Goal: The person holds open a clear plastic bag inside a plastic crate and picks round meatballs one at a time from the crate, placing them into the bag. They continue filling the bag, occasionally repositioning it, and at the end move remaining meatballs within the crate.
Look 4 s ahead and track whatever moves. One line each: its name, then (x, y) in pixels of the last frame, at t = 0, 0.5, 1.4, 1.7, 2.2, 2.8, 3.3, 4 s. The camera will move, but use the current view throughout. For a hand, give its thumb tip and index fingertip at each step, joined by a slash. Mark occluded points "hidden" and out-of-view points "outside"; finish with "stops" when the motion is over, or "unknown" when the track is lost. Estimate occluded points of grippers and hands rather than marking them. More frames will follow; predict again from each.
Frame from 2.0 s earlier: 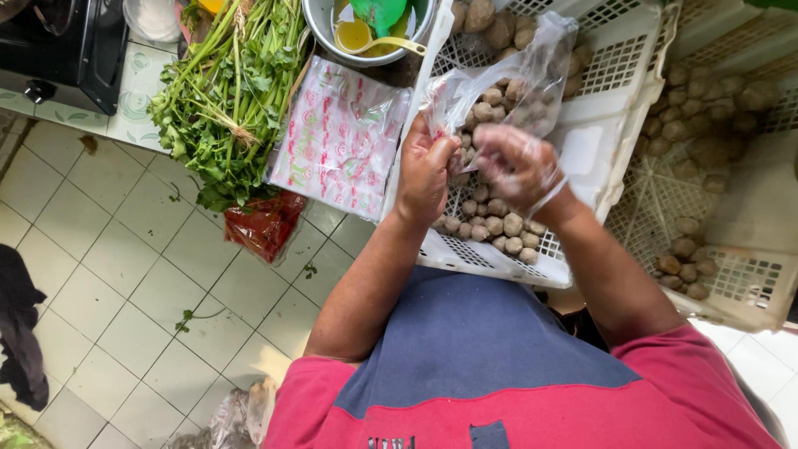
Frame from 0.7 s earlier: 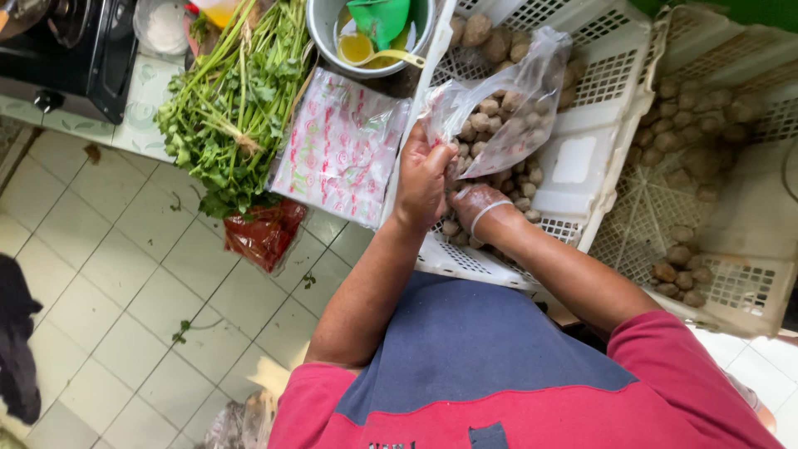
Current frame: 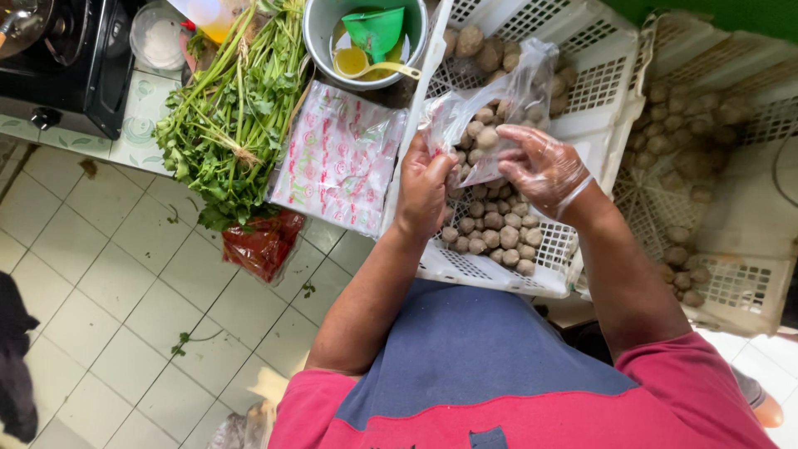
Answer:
right hand: (507, 170)/(503, 138) (448, 226)/(446, 216) (454, 203)/(435, 191) (487, 207)/(475, 187) (467, 200)/(459, 197) (495, 167)/(489, 150) (481, 222)/(467, 214) (501, 138)/(507, 119)

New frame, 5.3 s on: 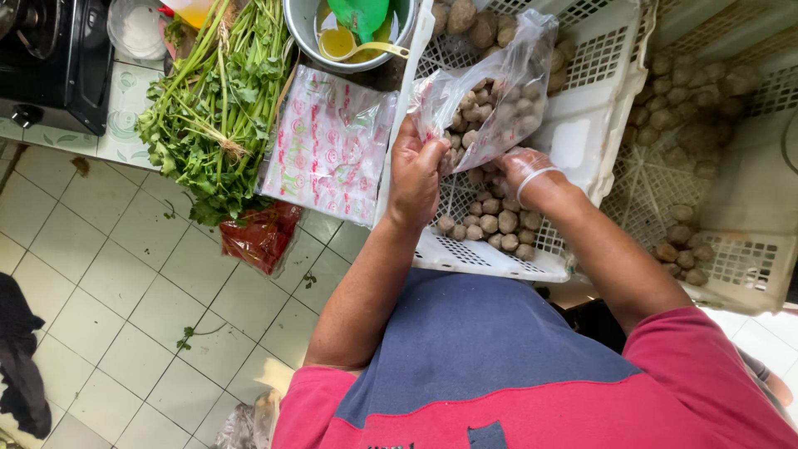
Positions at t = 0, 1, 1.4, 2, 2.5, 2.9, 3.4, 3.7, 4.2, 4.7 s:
right hand: (500, 174)/(489, 160) (457, 217)/(445, 211) (507, 152)/(500, 136) (542, 174)/(519, 169) (525, 176)/(527, 179) (494, 148)/(486, 119) (528, 172)/(526, 173) (528, 185)/(513, 161) (525, 172)/(516, 170) (523, 185)/(520, 174)

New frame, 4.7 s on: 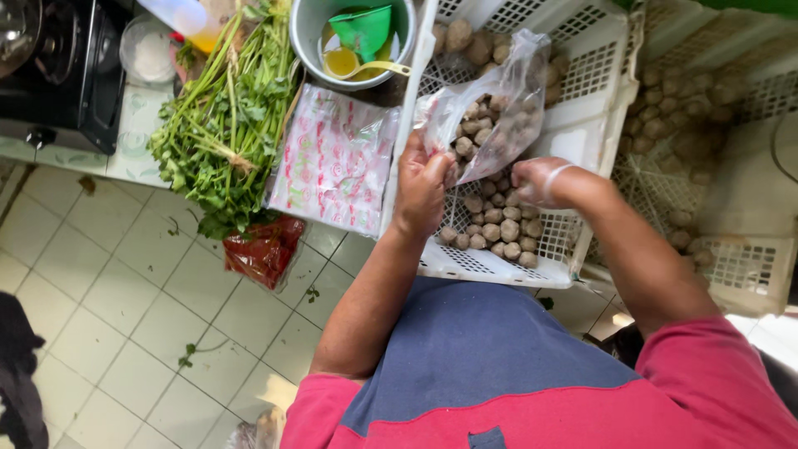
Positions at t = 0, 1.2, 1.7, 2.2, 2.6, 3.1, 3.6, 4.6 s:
small round meatball: hidden (533, 192) (534, 185) (525, 169) hidden hidden hidden hidden
left hand: (450, 156)/(442, 117) (444, 157)/(428, 104) (445, 154)/(434, 105) (458, 152)/(456, 118) (452, 154)/(446, 113) (444, 161)/(434, 114) (445, 158)/(434, 109) (452, 158)/(446, 119)
right hand: (523, 195)/(520, 184) (531, 206)/(520, 194) (530, 199)/(525, 186) (510, 173)/(503, 163) (516, 148)/(518, 141) (516, 209)/(506, 196) (502, 211)/(494, 198) (484, 179)/(488, 171)

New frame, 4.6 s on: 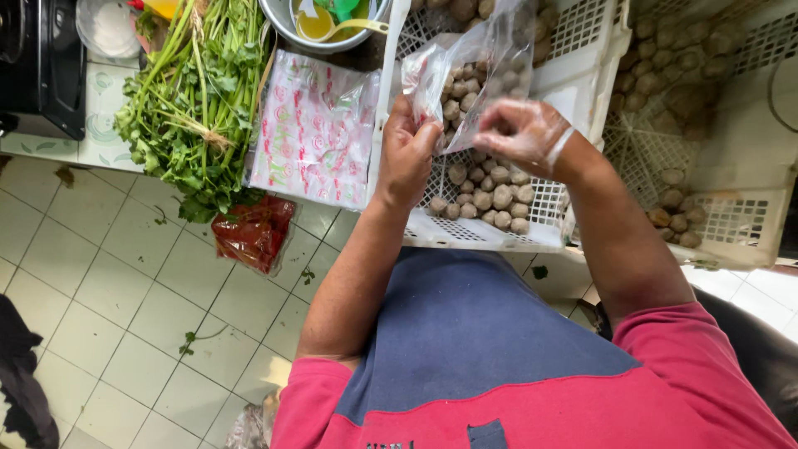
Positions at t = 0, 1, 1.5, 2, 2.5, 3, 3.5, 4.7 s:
left hand: (438, 124)/(430, 82) (436, 125)/(427, 85) (437, 127)/(424, 75) (434, 124)/(419, 76) (436, 121)/(432, 84) (438, 123)/(433, 82) (435, 129)/(421, 79) (437, 125)/(419, 65)
right hand: (472, 144)/(476, 135) (482, 170)/(479, 158) (494, 163)/(494, 153) (482, 172)/(486, 161) (501, 156)/(492, 144) (491, 178)/(494, 167) (508, 151)/(500, 143) (510, 161)/(510, 160)

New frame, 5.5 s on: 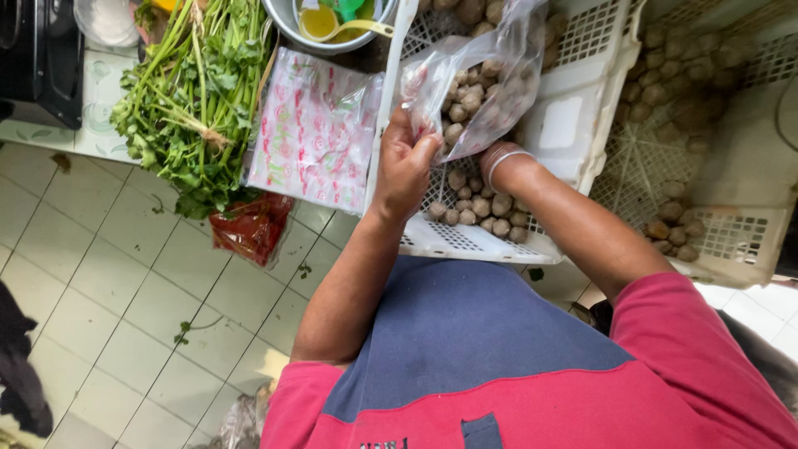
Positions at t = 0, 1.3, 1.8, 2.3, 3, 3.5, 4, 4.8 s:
left hand: (439, 136)/(426, 82) (433, 133)/(418, 67) (442, 133)/(437, 85) (436, 134)/(430, 89) (427, 148)/(414, 80) (431, 133)/(419, 82) (436, 126)/(432, 82) (425, 80)/(443, 81)
right hand: (493, 172)/(487, 166) (520, 170)/(508, 162) (492, 194)/(484, 178) (493, 186)/(494, 171) (513, 181)/(508, 178) (519, 184)/(510, 178) (499, 174)/(492, 163) (524, 13)/(520, 12)

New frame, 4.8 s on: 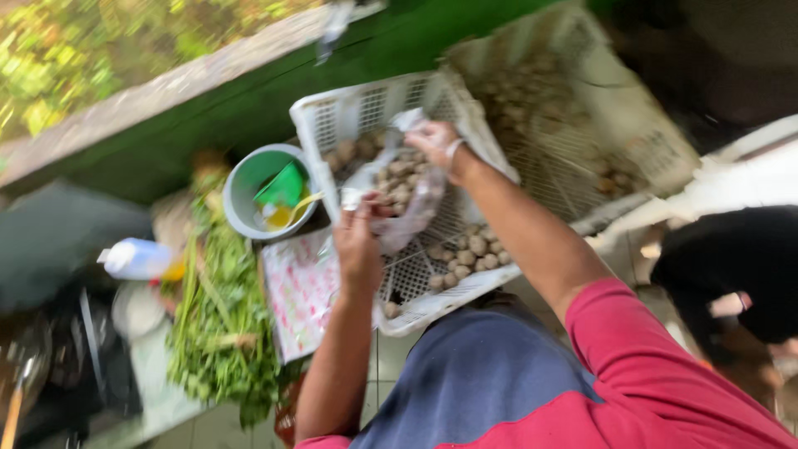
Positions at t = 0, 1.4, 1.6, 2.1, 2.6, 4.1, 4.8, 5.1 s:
clear plastic bag: (401, 190) outside outside outside hidden hidden hidden hidden
large round meatball: hidden hidden hidden hidden hidden (424, 136) (390, 120) (395, 126)
left hand: (364, 205)/(376, 198) (519, 264)/(531, 244) (495, 279)/(503, 253) (565, 257)/(562, 229) (565, 225)/(555, 210) (367, 262)/(332, 246) (367, 264)/(333, 249) (372, 261)/(339, 246)
right hand: (397, 132)/(396, 133) outside outside outside unknown

